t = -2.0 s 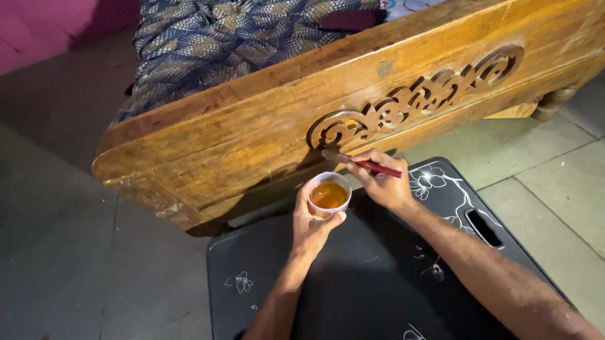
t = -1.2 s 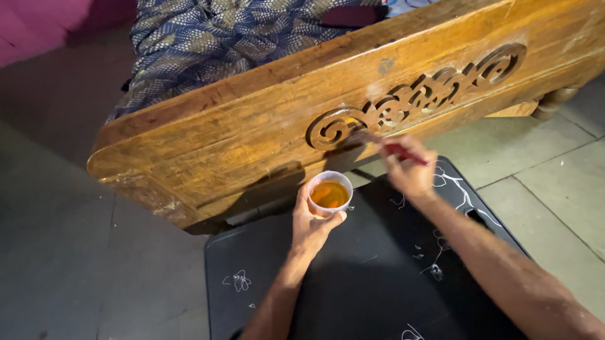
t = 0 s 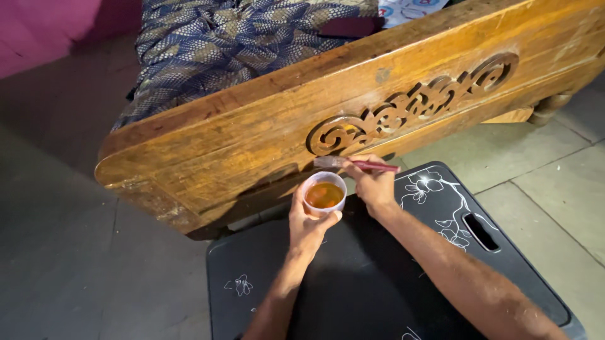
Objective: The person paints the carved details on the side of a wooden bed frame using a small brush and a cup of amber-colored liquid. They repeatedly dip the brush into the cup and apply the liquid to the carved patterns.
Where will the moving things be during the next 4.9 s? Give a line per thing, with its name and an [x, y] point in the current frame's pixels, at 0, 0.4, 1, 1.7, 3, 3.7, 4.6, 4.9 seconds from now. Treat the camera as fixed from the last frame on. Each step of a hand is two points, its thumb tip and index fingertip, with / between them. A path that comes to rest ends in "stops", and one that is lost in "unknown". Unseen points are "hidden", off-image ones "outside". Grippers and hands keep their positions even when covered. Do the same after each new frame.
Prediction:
red-handled paintbrush: [356, 164] [389, 168] [365, 173] [372, 168] [355, 179] [367, 176] [372, 171] [424, 145]
right hand: [349, 165]/[355, 165] [381, 160]/[388, 160] [361, 167]/[366, 166] [364, 166]/[370, 165] [359, 181]/[350, 170] [372, 182]/[360, 171] [377, 176]/[369, 168] [423, 149]/[418, 140]

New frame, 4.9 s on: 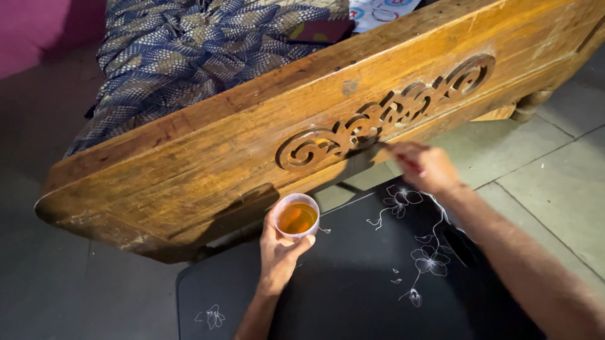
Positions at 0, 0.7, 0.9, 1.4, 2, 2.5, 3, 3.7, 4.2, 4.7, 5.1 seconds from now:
small plastic cup of amber liquid: [297, 217] [297, 218] [298, 219] [308, 217] [324, 220] [329, 221] [328, 222] [326, 218] [340, 192] [343, 190] [338, 187]
red-handled paintbrush: [398, 157] [379, 164] [451, 133] [376, 179] [414, 155] [402, 156] [378, 179] [370, 173] [383, 153] [385, 144] [380, 152]
left hand: [312, 236]/[289, 200] [311, 237]/[291, 202] [312, 238]/[291, 202] [323, 239]/[303, 203] [337, 242]/[317, 202] [342, 244]/[323, 204] [340, 245]/[321, 205] [340, 240]/[319, 199] [354, 215]/[331, 174] [357, 211]/[333, 172] [354, 208]/[329, 172]
right hand: [397, 160]/[392, 151] [381, 170]/[374, 163] [444, 135]/[442, 129] [374, 182]/[366, 172] [409, 151]/[408, 147] [390, 154]/[397, 153] [385, 189]/[371, 165] [367, 175]/[367, 170] [371, 152]/[379, 146] [375, 146]/[382, 140] [366, 150]/[375, 146]

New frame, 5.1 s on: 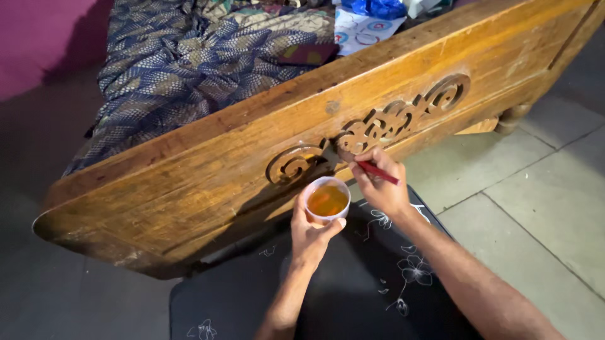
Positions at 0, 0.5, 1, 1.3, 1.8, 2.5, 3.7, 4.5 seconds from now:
small plastic cup of amber liquid: [327, 200] [329, 201] [331, 204] [332, 203] [337, 204] [340, 206] [350, 191] [344, 191]
red-handled paintbrush: [367, 166] [370, 171] [366, 164] [372, 168] [375, 173] [384, 160] [401, 187] [383, 165]
left hand: [342, 220]/[319, 185] [343, 221]/[318, 186] [345, 224]/[321, 186] [345, 224]/[322, 187] [351, 228]/[329, 189] [354, 229]/[332, 191] [363, 211]/[337, 177] [359, 209]/[337, 177]
right hand: [354, 165]/[362, 161] [360, 171]/[367, 167] [357, 161]/[363, 156] [367, 170]/[369, 164] [378, 180]/[376, 172] [381, 166]/[381, 158] [384, 196]/[386, 186] [374, 168]/[376, 161]

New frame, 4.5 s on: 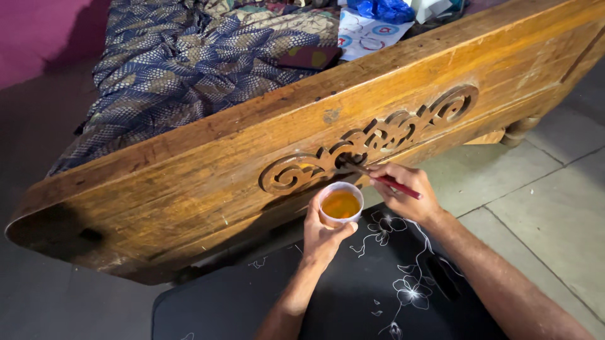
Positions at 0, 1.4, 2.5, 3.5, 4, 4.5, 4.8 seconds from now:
red-handled paintbrush: [382, 179] [393, 172] [375, 170] [416, 142] [405, 158] [409, 155] [413, 151]
right hand: [372, 182]/[375, 174] [386, 175]/[387, 166] [371, 175]/[372, 166] [403, 137]/[413, 134] [392, 156]/[398, 154] [396, 153]/[404, 150] [406, 150]/[412, 143]

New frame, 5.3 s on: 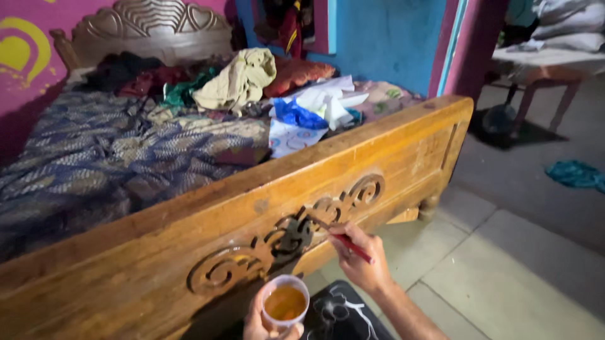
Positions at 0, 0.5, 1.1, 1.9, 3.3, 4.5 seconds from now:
small plastic cup of amber liquid: [285, 302] [285, 310] [290, 314] [290, 316] [291, 315] [294, 314]
red-handled paintbrush: [340, 238] [342, 242] [347, 233] [329, 248] [338, 230] [364, 212]
left hand: [295, 314]/[274, 277] [297, 307]/[279, 272] [305, 337]/[278, 295] stops
right hand: [332, 238]/[335, 232] [335, 246]/[335, 238] [339, 234]/[341, 229] [327, 251]/[320, 244] [329, 234]/[325, 231] [351, 214]/[353, 212]

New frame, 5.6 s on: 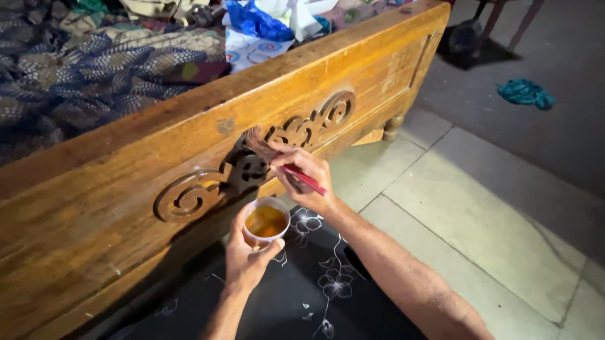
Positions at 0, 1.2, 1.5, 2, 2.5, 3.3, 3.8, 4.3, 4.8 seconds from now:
red-handled paintbrush: [286, 167] [356, 120] [328, 149] [346, 125] [332, 136] [323, 139] [344, 128] [340, 128] [339, 128]
right hand: [274, 167]/[277, 162] [344, 120]/[349, 117] [320, 154]/[318, 149] [330, 127]/[334, 123] [323, 139]/[325, 136] [314, 141]/[312, 140] [331, 129]/[337, 129] [331, 128]/[334, 125] [330, 128]/[334, 125]

